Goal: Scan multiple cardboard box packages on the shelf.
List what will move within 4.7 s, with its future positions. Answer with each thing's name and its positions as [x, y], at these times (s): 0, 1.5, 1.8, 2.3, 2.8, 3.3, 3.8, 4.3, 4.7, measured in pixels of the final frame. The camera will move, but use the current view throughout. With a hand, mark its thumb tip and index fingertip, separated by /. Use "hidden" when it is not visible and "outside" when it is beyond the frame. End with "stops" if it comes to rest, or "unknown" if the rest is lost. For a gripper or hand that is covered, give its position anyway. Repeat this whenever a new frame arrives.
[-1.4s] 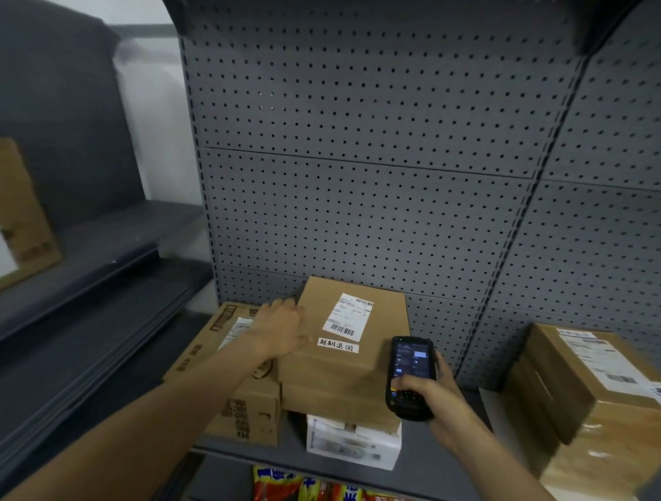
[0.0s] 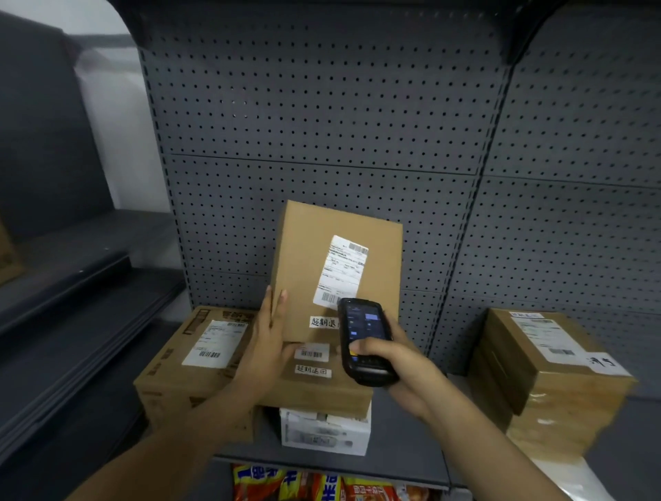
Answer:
black handheld scanner terminal: [367, 341] [361, 353] [363, 358] [376, 368] [425, 386] [491, 397] [499, 407] [485, 414] [476, 416]
flat plain cardboard box with labels: [339, 274] [339, 280] [350, 284] [365, 289] [407, 303] [446, 343] [443, 373] [431, 387] [430, 393]
left hand: [302, 342]/[279, 288] [301, 347]/[283, 293] [305, 351]/[293, 297] [318, 359]/[306, 298] [378, 360]/[357, 304] [426, 388]/[407, 331] [433, 409]/[406, 356] [428, 431]/[398, 378] [422, 440]/[398, 388]
right hand: [348, 355]/[350, 314] [348, 372]/[342, 326] [348, 378]/[346, 328] [362, 385]/[362, 337] [407, 399]/[411, 354] [475, 403]/[474, 369] [488, 415]/[481, 381] [471, 420]/[470, 391] [462, 418]/[465, 393]

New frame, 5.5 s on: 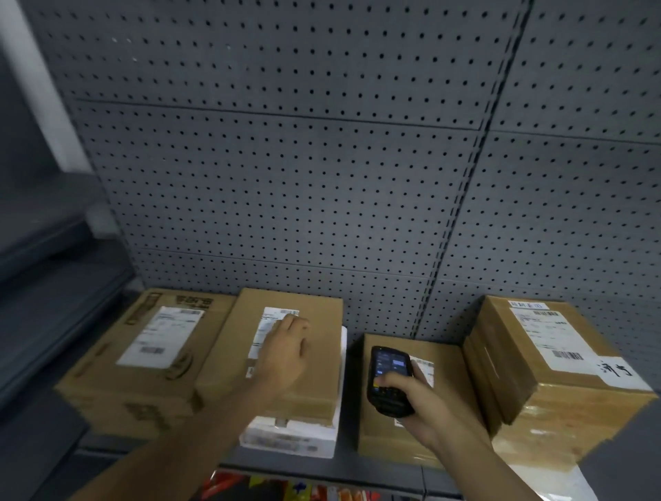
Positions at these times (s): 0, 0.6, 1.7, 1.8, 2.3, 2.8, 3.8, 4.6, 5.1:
black handheld scanner terminal: [391, 381] [340, 366] [395, 453] [421, 475] outside outside outside [497, 477] [490, 454]
flat plain cardboard box with labels: [277, 351] [276, 349] [331, 319] [343, 311] [403, 309] [414, 311] [409, 309] [416, 355] [420, 378]
left hand: [304, 337]/[311, 324] [239, 408]/[231, 335] [295, 407]/[261, 333] [309, 409]/[273, 331] [355, 417]/[330, 341] [369, 420]/[347, 346] [371, 415]/[342, 338] [403, 421]/[359, 344] [406, 421]/[370, 357]
right hand: [375, 390]/[379, 364] [317, 377]/[330, 350] [369, 490]/[382, 396] outside/[401, 412] outside/[471, 462] outside/[487, 481] outside/[490, 466] outside/[475, 414] [467, 466]/[477, 410]

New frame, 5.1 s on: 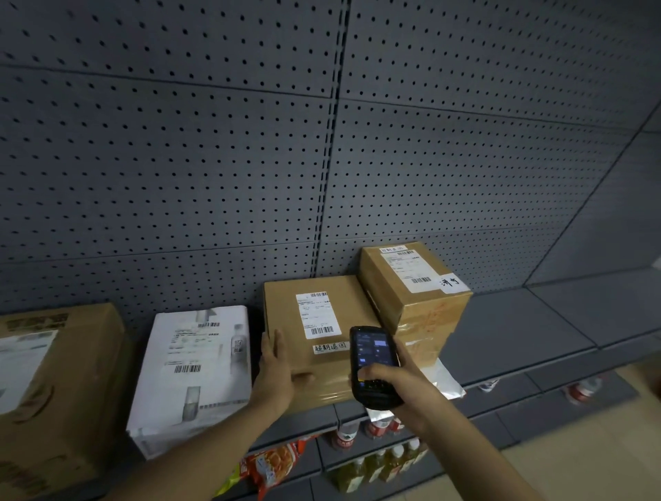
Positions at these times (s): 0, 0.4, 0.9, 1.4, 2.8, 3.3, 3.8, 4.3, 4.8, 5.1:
black handheld scanner terminal: [375, 367] [343, 362] [251, 374] [239, 386] [169, 370] [135, 375] [119, 367] [110, 379] [212, 325] [259, 326]
white cardboard box: [196, 372] [196, 372] [199, 370] [198, 370] [101, 268] [82, 267] [73, 261] [68, 267] [137, 269] [241, 274]
left hand: [313, 369]/[272, 325] [304, 373]/[275, 327] [194, 421]/[175, 373] [176, 435]/[155, 375] [108, 384]/[29, 333] [88, 385]/[2, 336] [78, 380]/outside [72, 386]/outside [162, 369]/[79, 322] [241, 368]/[190, 311]
right hand: [358, 382]/[363, 338] [325, 374]/[333, 337] [227, 390]/[239, 362] [215, 411]/[223, 377] [150, 416]/[111, 341] [112, 417]/[68, 352] [88, 412]/[62, 336] [83, 427]/[58, 344] [188, 352]/[180, 297] [235, 345]/[231, 297]

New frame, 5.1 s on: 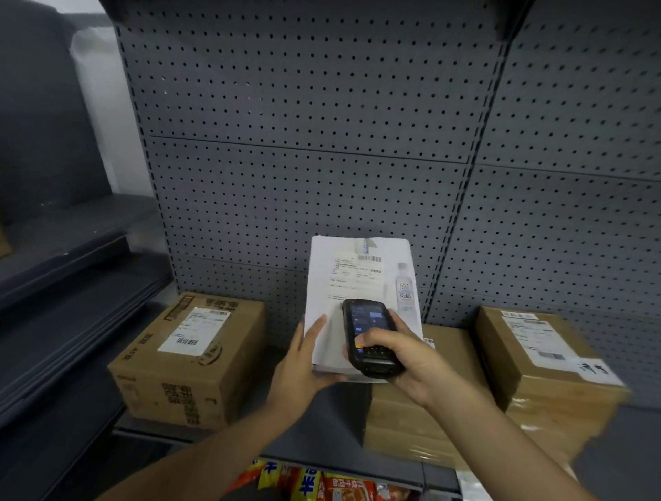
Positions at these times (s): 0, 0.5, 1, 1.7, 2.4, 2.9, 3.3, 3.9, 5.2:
black handheld scanner terminal: [373, 338] [433, 366] [460, 379] [338, 355] [201, 369] [213, 370] [207, 369] [184, 373] [156, 386]
white cardboard box: [362, 300] [420, 336] [449, 340] [446, 347] stops
cardboard box with black print: [191, 353] [191, 353] [191, 353] [191, 353] [188, 349] [194, 349] [194, 352] [212, 324] [218, 319]
left hand: [349, 374]/[324, 314] [410, 378]/[396, 330] [428, 379]/[408, 326] [307, 367]/[290, 329] [148, 385]/[156, 332] [154, 384]/[151, 327] [159, 390]/[142, 335] [167, 400]/[148, 333] [178, 395]/[154, 334]
right hand: [353, 345]/[356, 310] [415, 370]/[416, 340] [440, 384]/[439, 347] [315, 367]/[326, 340] [174, 377]/[198, 356] [187, 375]/[211, 356] [181, 374]/[208, 353] [157, 378]/[177, 349] [121, 401]/[158, 351]

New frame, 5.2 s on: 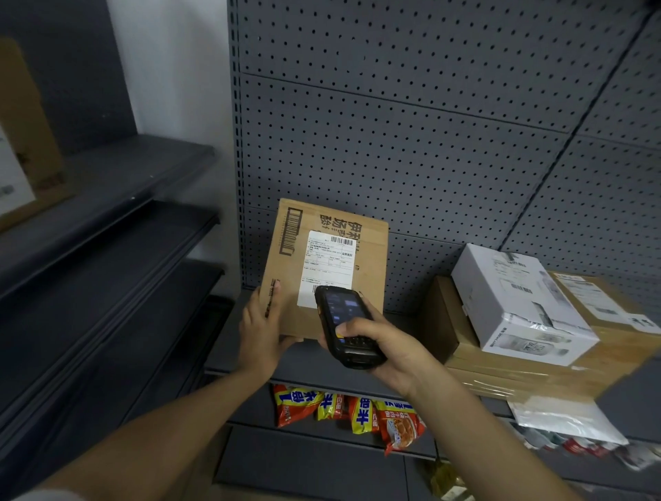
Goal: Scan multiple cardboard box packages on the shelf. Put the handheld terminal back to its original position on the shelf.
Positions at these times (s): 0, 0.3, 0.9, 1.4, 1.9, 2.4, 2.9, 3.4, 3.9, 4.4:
black handheld scanner terminal: [349, 326] [358, 335] [409, 351] [434, 363] [441, 362] [435, 343] [504, 368] outside outside outside
cardboard box with black print: [326, 271] [334, 279] [376, 301] [391, 308] [398, 311] [393, 311] [401, 309] [401, 309] hidden hidden
left hand: [299, 339]/[276, 282] [310, 343]/[286, 286] [357, 345]/[335, 293] [384, 344]/[355, 301] [393, 348]/[364, 302] [391, 330]/[373, 296] [457, 322]/[474, 300] [631, 418]/outside outside outside
right hand: [333, 338]/[329, 297] [340, 347]/[345, 303] [388, 357]/[405, 322] [412, 362]/[435, 336] [420, 362]/[445, 337] [414, 345]/[439, 319] [480, 367]/[509, 340] outside outside outside

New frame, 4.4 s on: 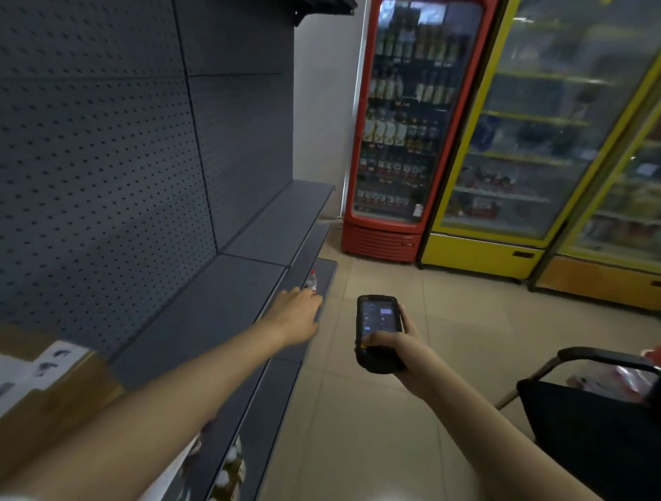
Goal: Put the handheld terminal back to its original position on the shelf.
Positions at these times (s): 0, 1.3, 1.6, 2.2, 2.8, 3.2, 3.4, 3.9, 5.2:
black handheld scanner terminal: [379, 333] [398, 197] [401, 187] [413, 168] [391, 159] [384, 154] [379, 150] [353, 156] [317, 175]
left hand: [317, 317]/[316, 304] [368, 198]/[366, 193] [373, 191]/[371, 185] [386, 174]/[386, 170] [371, 163]/[369, 160] [365, 162]/[361, 160] [359, 160]/[356, 160] [339, 168]/[335, 170] [316, 185]/[311, 186]
right hand: [362, 347]/[371, 304] [390, 198]/[394, 187] [393, 188]/[399, 178] [407, 167]/[413, 162] [387, 158]/[393, 157] [381, 153]/[382, 154] [377, 151]/[375, 149] [354, 158]/[352, 160] [318, 176]/[315, 178]

